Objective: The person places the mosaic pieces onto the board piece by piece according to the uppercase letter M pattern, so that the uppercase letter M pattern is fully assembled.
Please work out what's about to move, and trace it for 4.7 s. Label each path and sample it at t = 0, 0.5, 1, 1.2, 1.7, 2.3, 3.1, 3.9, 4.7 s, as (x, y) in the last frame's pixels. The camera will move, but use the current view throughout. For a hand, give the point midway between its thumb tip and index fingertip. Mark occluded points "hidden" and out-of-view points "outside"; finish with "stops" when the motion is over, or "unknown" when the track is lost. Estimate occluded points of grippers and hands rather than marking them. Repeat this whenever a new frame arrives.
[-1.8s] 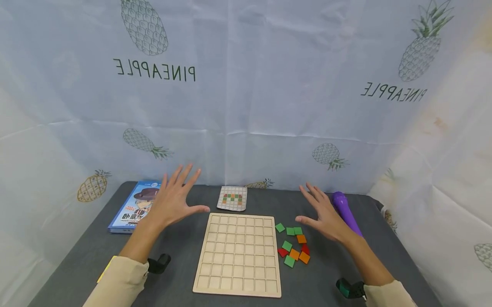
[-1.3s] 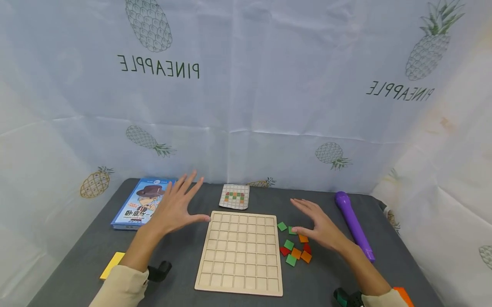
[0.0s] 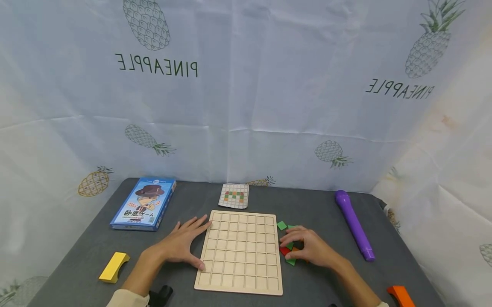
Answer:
red quarter-circle tile: (284, 251) (284, 253) (284, 252) (285, 252) (287, 246) (280, 234) (260, 221) (240, 220) (224, 228)
right hand: (283, 255) (282, 258) (283, 260) (283, 260) (283, 253) (277, 240) (257, 225) (236, 226) (222, 231)

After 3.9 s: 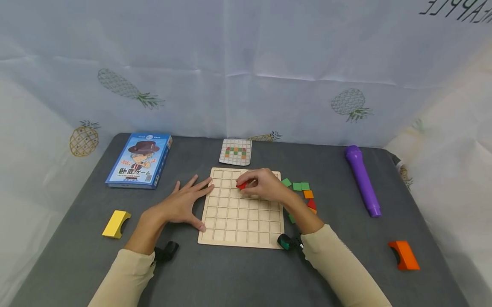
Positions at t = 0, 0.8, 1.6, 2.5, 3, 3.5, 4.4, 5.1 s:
red quarter-circle tile: (242, 186) (225, 194) stops
right hand: (238, 191) (223, 197) (223, 197) (222, 197) (222, 198) (224, 197) (231, 191) (260, 185)

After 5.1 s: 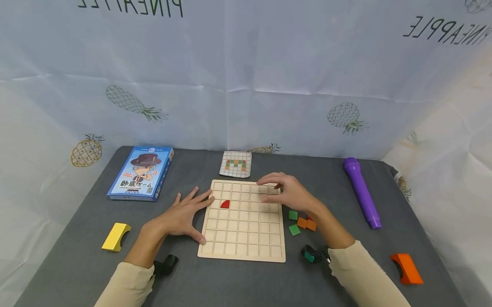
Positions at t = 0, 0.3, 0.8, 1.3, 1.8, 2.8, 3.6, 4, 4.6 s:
green square tile: (286, 194) (286, 194) (286, 194) (286, 194) (286, 195) (286, 190) (276, 189) (262, 193) (247, 198)
right hand: (260, 194) (275, 191) (288, 191) (285, 196) (285, 198) (286, 193) (277, 191) (263, 195) (247, 201)

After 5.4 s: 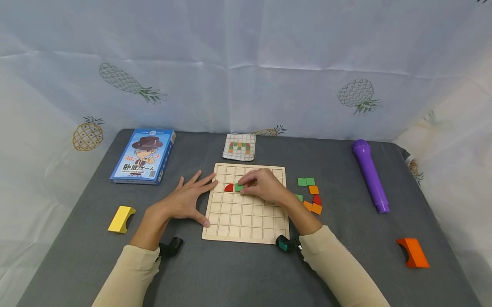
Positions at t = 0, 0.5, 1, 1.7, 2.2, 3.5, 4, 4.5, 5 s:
right hand: (238, 191) (236, 192) (236, 192) (236, 193) (242, 188) (313, 184) (318, 193) stops

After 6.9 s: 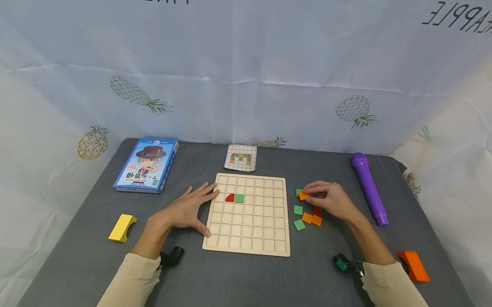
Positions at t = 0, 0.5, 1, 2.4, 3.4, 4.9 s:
orange square tile: (303, 196) (281, 197) (259, 200) (249, 200) stops
right hand: (306, 199) (282, 199) (259, 204) (248, 203) (250, 202) (304, 193)

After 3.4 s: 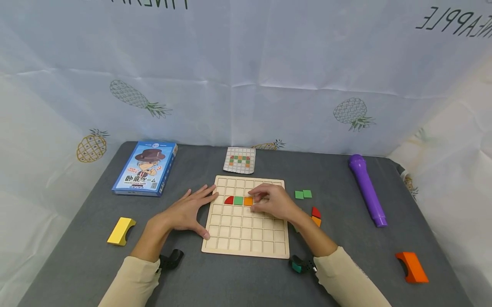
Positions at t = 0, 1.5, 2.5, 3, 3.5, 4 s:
green square tile: (307, 194) (307, 194) (308, 195) (308, 193) (301, 194) (287, 197)
right hand: (249, 204) (303, 195) (307, 198) (308, 196) (301, 197) (287, 200)

